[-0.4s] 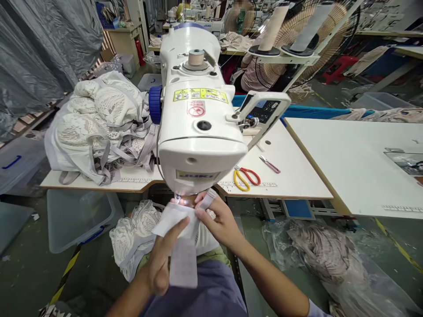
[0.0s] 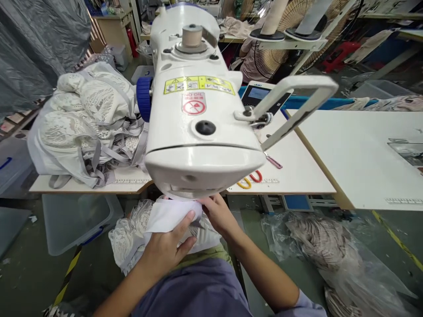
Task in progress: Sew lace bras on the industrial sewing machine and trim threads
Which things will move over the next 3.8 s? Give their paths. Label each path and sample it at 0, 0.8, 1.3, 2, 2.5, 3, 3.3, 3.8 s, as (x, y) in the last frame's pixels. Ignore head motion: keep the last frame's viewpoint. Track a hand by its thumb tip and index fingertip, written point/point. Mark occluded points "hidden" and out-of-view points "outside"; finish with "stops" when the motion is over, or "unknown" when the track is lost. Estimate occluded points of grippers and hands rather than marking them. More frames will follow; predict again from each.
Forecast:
white lace bra: (192, 231) (195, 222) (197, 220) (212, 218) (218, 224) (223, 224) (217, 228) (263, 248)
left hand: (191, 238)/(192, 211) (185, 228)/(186, 204) (183, 227)/(186, 205) (179, 228)/(179, 205) (183, 230)/(183, 205) (185, 232)/(174, 203) (190, 242)/(180, 213) (197, 265)/(204, 248)

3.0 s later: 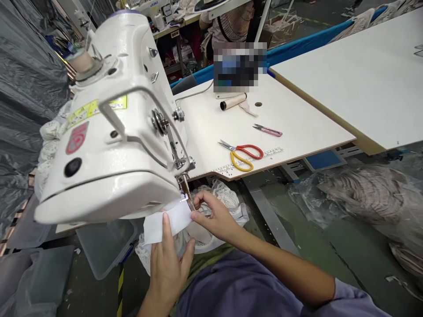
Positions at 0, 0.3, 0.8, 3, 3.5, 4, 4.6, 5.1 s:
white lace bra: hidden hidden hidden (190, 254) (206, 225) (196, 226) stops
white lace bra: (152, 250) (152, 250) (152, 250) (152, 250) (152, 250) (157, 244) (88, 301) (154, 255)
left hand: (188, 238)/(165, 214) (197, 245)/(174, 222) (204, 270)/(206, 250) (159, 225)/(166, 219) (194, 225)/(193, 214) (166, 260)/(161, 242) (76, 310)/(86, 286) (114, 280)/(119, 262)
right hand: (190, 212)/(195, 206) (187, 222)/(196, 214) (218, 228)/(220, 240) unknown

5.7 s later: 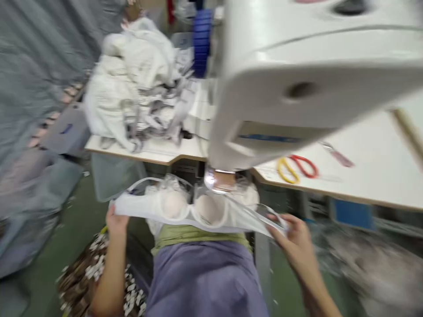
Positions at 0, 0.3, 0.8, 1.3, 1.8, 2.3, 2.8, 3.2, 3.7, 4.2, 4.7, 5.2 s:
white lace bra: (192, 210) (185, 215) (181, 215) (179, 216) (185, 217) (180, 224) (180, 225) (183, 223) (246, 238) (279, 215) (226, 193) (226, 193)
white lace bra: (164, 195) (164, 195) (164, 195) (164, 195) (164, 195) (164, 195) (164, 195) (164, 195) (164, 195) (164, 195) (164, 195) (154, 211)
left hand: (115, 206)/(117, 196) (119, 202)/(126, 190) (140, 203)/(148, 194) (154, 211)/(161, 196) (153, 213)/(165, 200) (157, 217)/(165, 199) (157, 218)/(163, 198) (145, 223)/(153, 202) (237, 280)/(225, 233) (197, 196)/(206, 189) (175, 212)/(175, 195) (172, 218)/(175, 218)
right hand: (265, 225)/(278, 218) (250, 232)/(255, 222) (198, 221)/(196, 214) (175, 212)/(172, 205) (210, 200)/(208, 210) (188, 210)/(181, 203) (187, 209)/(180, 205) (183, 232)/(192, 197) (287, 240)/(243, 217) outside (266, 213)/(267, 218) (205, 222)/(203, 222)

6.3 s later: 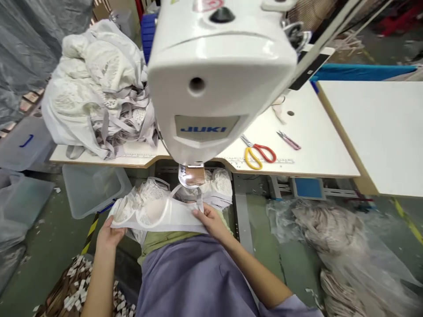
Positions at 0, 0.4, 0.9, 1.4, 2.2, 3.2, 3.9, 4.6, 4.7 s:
white lace bra: (152, 213) (154, 222) (143, 229) (97, 245) (73, 247) (65, 254) (61, 251) (90, 239) (72, 246)
left hand: (114, 216)/(116, 210) (106, 219)/(106, 212) (102, 221)/(110, 210) (115, 226)/(120, 218) (120, 223)/(135, 213) (143, 228)/(146, 220) (144, 225)/(150, 222) (148, 223)/(153, 223) (147, 223)/(152, 223)
right hand: (193, 210)/(189, 207) (236, 214)/(233, 210) (230, 227)/(236, 226) (152, 231)/(141, 215) (141, 229)/(140, 227) (146, 228)/(143, 219) (150, 229)/(147, 229) (172, 221)/(170, 215) (194, 205)/(193, 200)

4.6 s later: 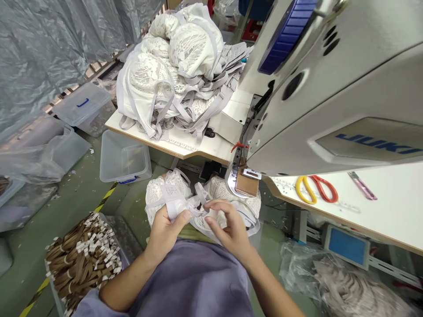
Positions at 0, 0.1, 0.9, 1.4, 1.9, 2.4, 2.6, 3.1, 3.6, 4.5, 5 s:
white lace bra: (200, 210) (198, 212) (194, 213) (199, 209) (195, 214) (196, 212) (198, 212) (199, 213) (198, 212) (210, 212) (240, 212)
scissors with red and yellow handles: (314, 188) (314, 188) (314, 191) (262, 260) (227, 232) (227, 232) (228, 232) (230, 233) (245, 231) (371, 175) (371, 175)
left hand: (188, 210)/(189, 211) (187, 209)/(188, 211) (184, 205)/(185, 207) (187, 204)/(186, 215) (189, 209)/(184, 222) (189, 212)/(183, 226) (190, 212)/(185, 225) (193, 214)/(188, 222) (190, 213)/(188, 221) (196, 207)/(198, 205) (208, 208)/(207, 207)
right hand: (209, 217)/(211, 211) (234, 211)/(236, 205) (311, 194)/(321, 195) (264, 269)/(263, 249) (235, 245)/(231, 229) (237, 245)/(230, 227) (241, 246)/(232, 229) (243, 245)/(232, 233) (253, 242)/(248, 230) (302, 198)/(308, 196) (222, 209)/(219, 212)

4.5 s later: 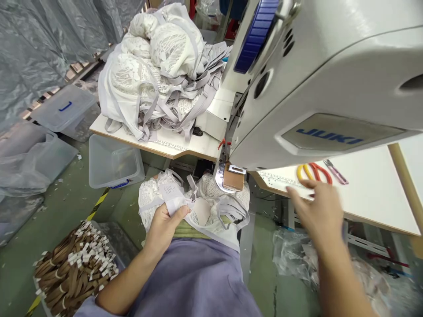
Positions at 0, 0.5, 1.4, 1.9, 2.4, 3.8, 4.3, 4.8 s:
white lace bra: (195, 211) (229, 208) (249, 231) (281, 243) (238, 196) stops
white lace bra: (153, 195) (153, 195) (153, 195) (153, 195) (159, 195) (167, 194) (186, 207) (202, 226)
left hand: (186, 206)/(188, 205) (198, 206)/(197, 205) (229, 240)/(225, 213) (205, 211)/(214, 212) (182, 201)/(184, 188) (126, 191)/(130, 188) unknown
right hand: (283, 189)/(289, 187) (211, 206)/(209, 209) (282, 237)/(257, 228) unknown

